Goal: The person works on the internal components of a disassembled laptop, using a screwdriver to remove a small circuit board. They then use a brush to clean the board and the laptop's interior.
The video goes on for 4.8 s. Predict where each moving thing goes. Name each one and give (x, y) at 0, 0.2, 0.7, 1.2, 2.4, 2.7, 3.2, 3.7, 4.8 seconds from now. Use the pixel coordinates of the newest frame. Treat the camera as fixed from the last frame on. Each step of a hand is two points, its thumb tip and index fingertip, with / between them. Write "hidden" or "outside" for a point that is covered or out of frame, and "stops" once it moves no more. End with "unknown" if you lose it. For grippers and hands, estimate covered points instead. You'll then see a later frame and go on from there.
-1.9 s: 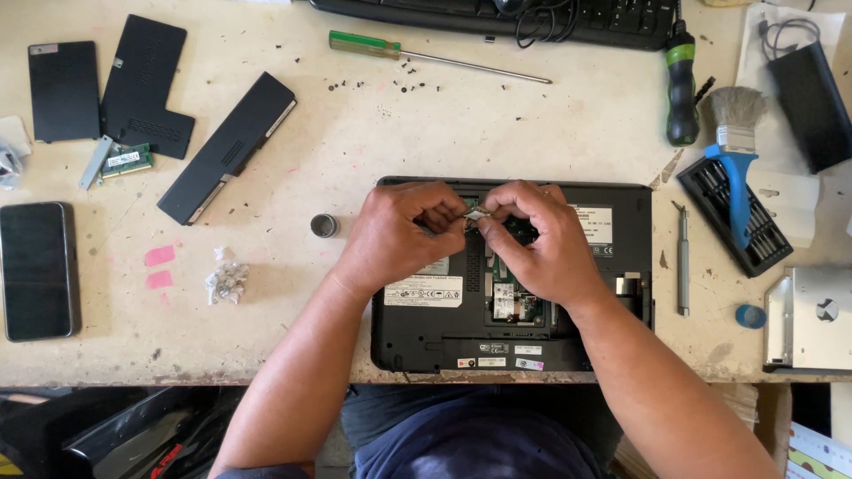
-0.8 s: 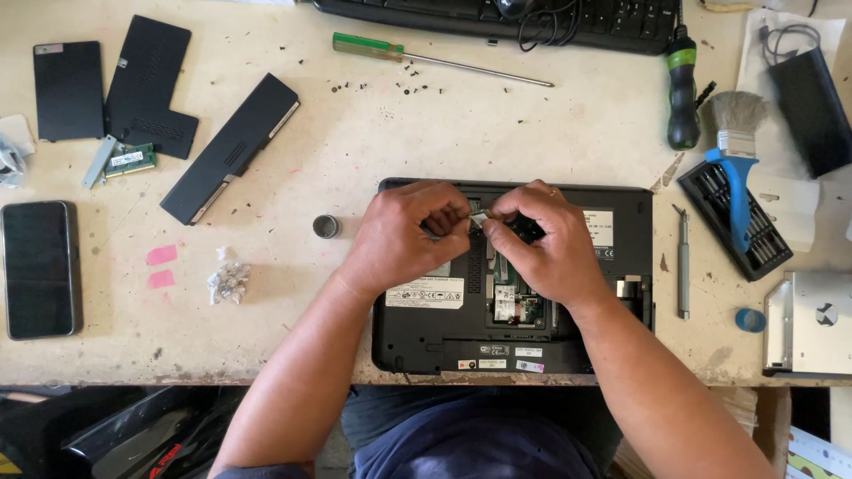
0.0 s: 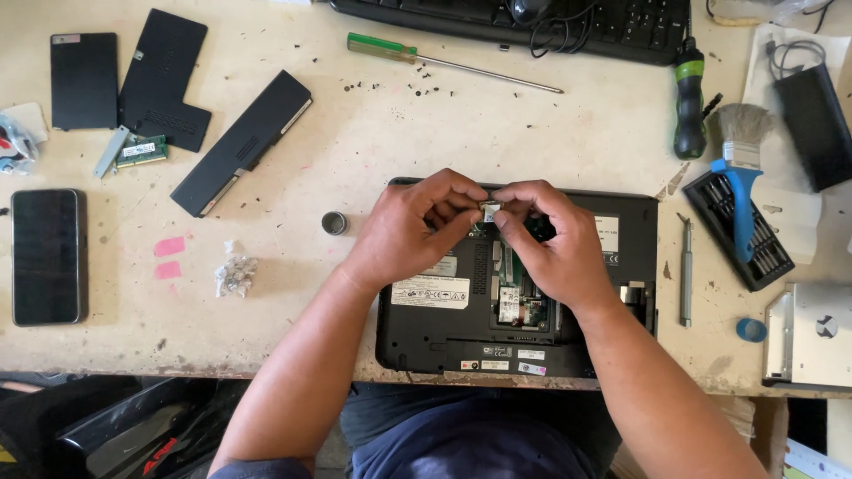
small wireless circuit card with white label: (489, 212) (488, 214) (485, 213) (475, 211) (480, 227) (474, 222) (471, 211) (464, 213) (464, 216)
left hand: (472, 215)/(482, 200) (470, 216)/(478, 203) (470, 227)/(476, 202) (468, 226)/(468, 201) (471, 237)/(483, 205) (461, 233)/(476, 205) (460, 224)/(468, 194) (452, 221)/(461, 197) (461, 225)/(462, 207)
right hand: (494, 215)/(494, 196) (490, 218)/(493, 202) (490, 217)/(493, 201) (499, 208)/(497, 195) (492, 218)/(503, 196) (497, 210)/(508, 191) (629, 218)/(644, 199) (635, 290)/(645, 251) (645, 285)/(642, 258)

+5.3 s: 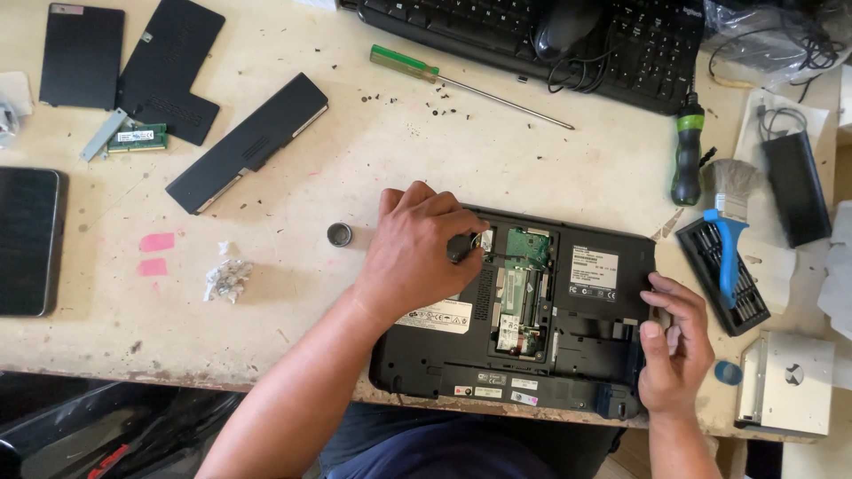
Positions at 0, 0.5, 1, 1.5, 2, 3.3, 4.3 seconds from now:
left hand: (477, 248)/(482, 231) (465, 245)/(485, 227) (472, 230)/(485, 225) (481, 227)/(488, 223) (474, 222)/(482, 231) (469, 228)/(476, 229) (485, 234)/(488, 228)

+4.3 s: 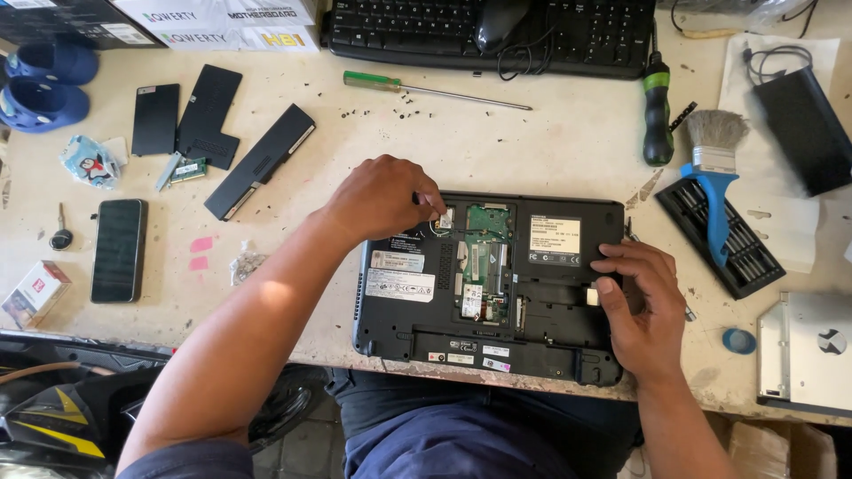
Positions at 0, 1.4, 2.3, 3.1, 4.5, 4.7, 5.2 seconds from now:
left hand: (433, 210)/(440, 206) (408, 208)/(420, 204) (406, 210)/(422, 200) (415, 189)/(427, 203) (398, 191)/(420, 190) stops
right hand: (605, 271)/(595, 263) (447, 232)/(449, 201) (444, 220)/(446, 207) (437, 228)/(442, 210) (435, 237)/(438, 211) (435, 237)/(438, 212) (428, 239)/(435, 212)

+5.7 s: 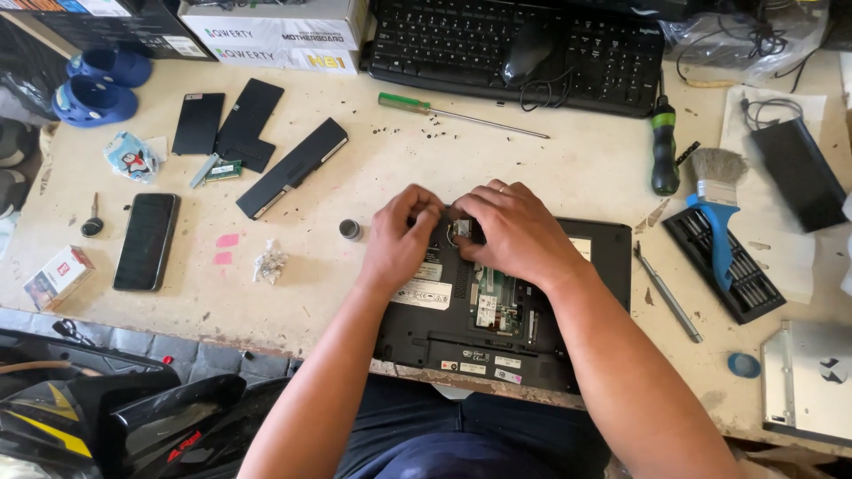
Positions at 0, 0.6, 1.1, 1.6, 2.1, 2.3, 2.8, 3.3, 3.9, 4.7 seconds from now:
left hand: (431, 213)/(443, 209) (451, 237)/(452, 227) stops
right hand: (456, 243)/(459, 218) (467, 232)/(457, 214) stops

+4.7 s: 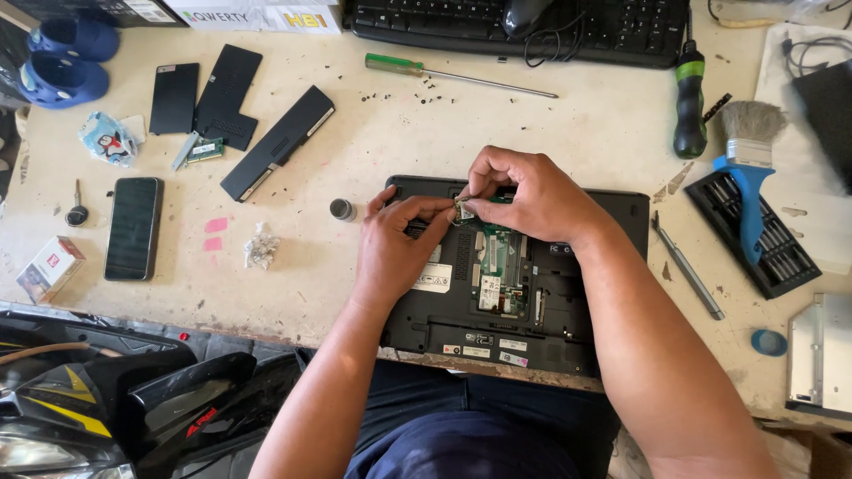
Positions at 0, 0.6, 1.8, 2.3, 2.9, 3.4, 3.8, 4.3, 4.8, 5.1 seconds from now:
left hand: (451, 210)/(452, 203) (454, 214)/(452, 211) (453, 214)/(453, 211) (454, 216)/(451, 214) (454, 217)/(451, 215) (457, 221)/(452, 219) stops
right hand: (470, 211)/(471, 194) (469, 212)/(472, 195) (470, 214)/(471, 196) (471, 213)/(471, 197) (469, 216)/(471, 200) (470, 217)/(468, 204) (470, 218)/(468, 206) (469, 219)/(470, 211) stops

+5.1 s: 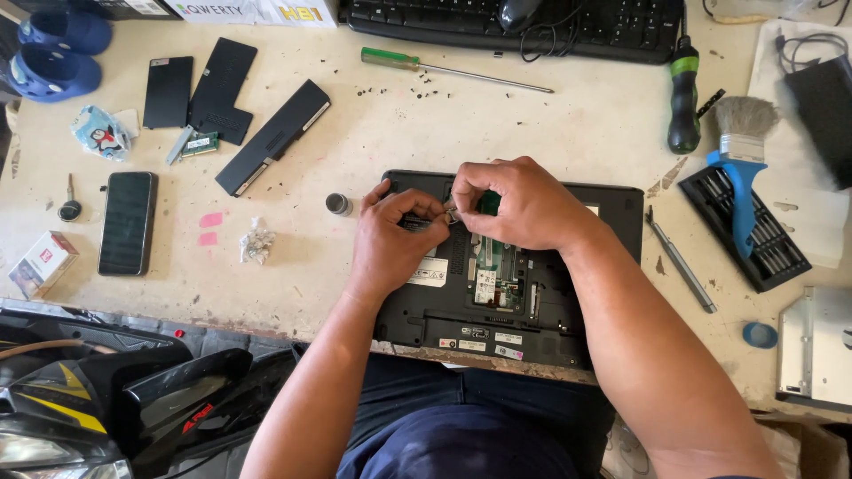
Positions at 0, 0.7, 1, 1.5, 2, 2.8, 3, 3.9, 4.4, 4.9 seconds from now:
right hand: (464, 218)/(464, 211) (465, 208)/(467, 193) (464, 209)/(466, 189) (458, 213)/(464, 186) (458, 214)/(462, 188) stops

